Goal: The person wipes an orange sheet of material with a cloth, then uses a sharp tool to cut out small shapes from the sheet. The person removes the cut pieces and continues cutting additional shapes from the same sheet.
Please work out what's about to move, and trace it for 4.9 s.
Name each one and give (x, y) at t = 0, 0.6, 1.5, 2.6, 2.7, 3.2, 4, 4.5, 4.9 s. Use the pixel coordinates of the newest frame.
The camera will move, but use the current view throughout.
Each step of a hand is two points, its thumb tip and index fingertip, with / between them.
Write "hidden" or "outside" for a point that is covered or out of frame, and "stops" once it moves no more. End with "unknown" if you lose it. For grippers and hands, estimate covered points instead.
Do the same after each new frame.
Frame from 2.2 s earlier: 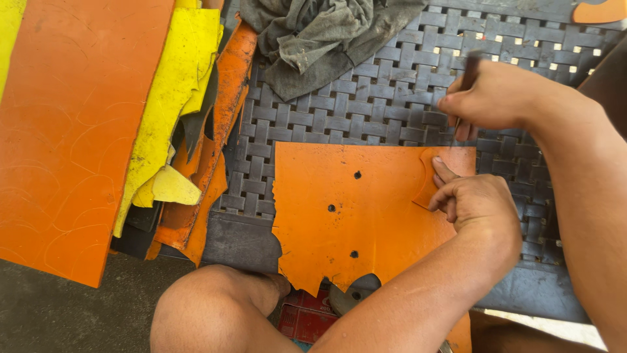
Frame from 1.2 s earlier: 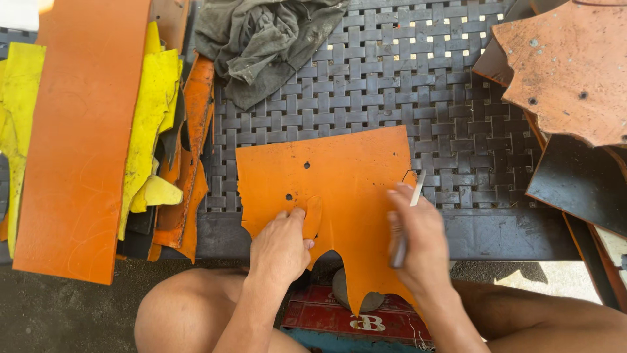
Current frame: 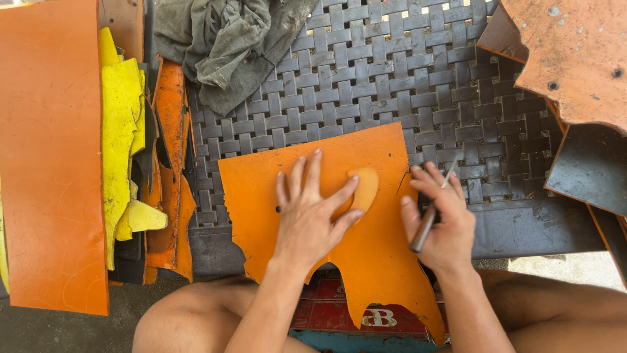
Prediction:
wooden-handled awl: (433, 208) (417, 201) (425, 201) (420, 201) (417, 202) (413, 206) stops
small curved orange template: (365, 189) (392, 155) (391, 155) (391, 155) (392, 155) (391, 155) (393, 151) stops
left hand: (359, 216)/(355, 181) (382, 177)/(382, 148) (375, 170)/(379, 149) (364, 175)/(380, 151) (364, 175)/(380, 150) (372, 173)/(379, 149) (387, 173)/(380, 150) stops
right hand: (407, 199)/(415, 184) (393, 195)/(401, 183) (395, 193)/(411, 185) (395, 193)/(405, 187) (394, 193)/(402, 182) (394, 195)/(398, 186) stops

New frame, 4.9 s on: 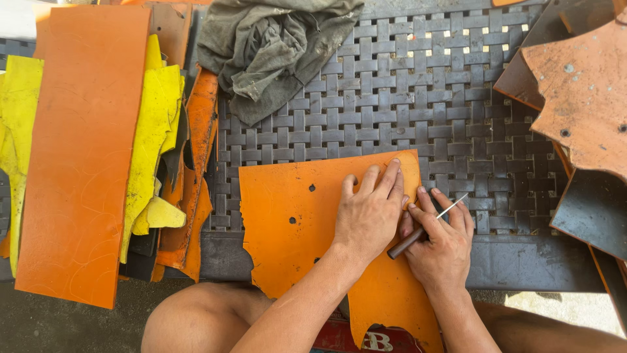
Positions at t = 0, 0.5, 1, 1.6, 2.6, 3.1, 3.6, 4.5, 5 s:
wooden-handled awl: (424, 228) (424, 226) (425, 223) (473, 129) (470, 119) (466, 119) (480, 130) (433, 162) (449, 163)
left hand: (405, 200)/(397, 174) (405, 198)/(401, 174) (405, 197)/(401, 171) (388, 192)/(398, 169) (390, 189)/(400, 163) (392, 189)/(399, 164) (389, 191)/(398, 164) (399, 192)/(400, 168) (389, 179)/(401, 161)
right hand: (405, 223)/(410, 209) (408, 218)/(412, 206) (410, 220)/(412, 205) (463, 105)/(440, 132) (461, 98)/(441, 125) (455, 98)/(438, 126) (479, 103)/(451, 126) (407, 159)/(410, 149) (429, 165)/(422, 148)

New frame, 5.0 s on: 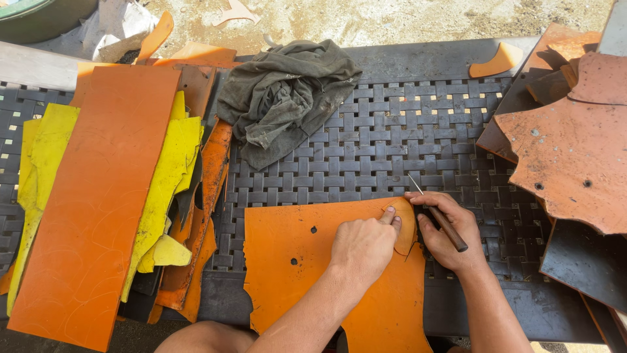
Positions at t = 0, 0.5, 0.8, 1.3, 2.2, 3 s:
wooden-handled awl: (439, 216) (467, 203) (459, 181) (457, 193) (430, 308) (496, 308)
left hand: (385, 229)/(395, 213) (396, 239)/(393, 240) (388, 239)/(396, 216) (387, 241)/(395, 217) (401, 231)/(403, 233) (401, 246)/(404, 242)
right hand: (421, 217)/(414, 202) (446, 179)/(432, 187) (439, 162)/(425, 185) (437, 172)/(424, 192) (422, 283)/(414, 270) (480, 266)/(469, 256)

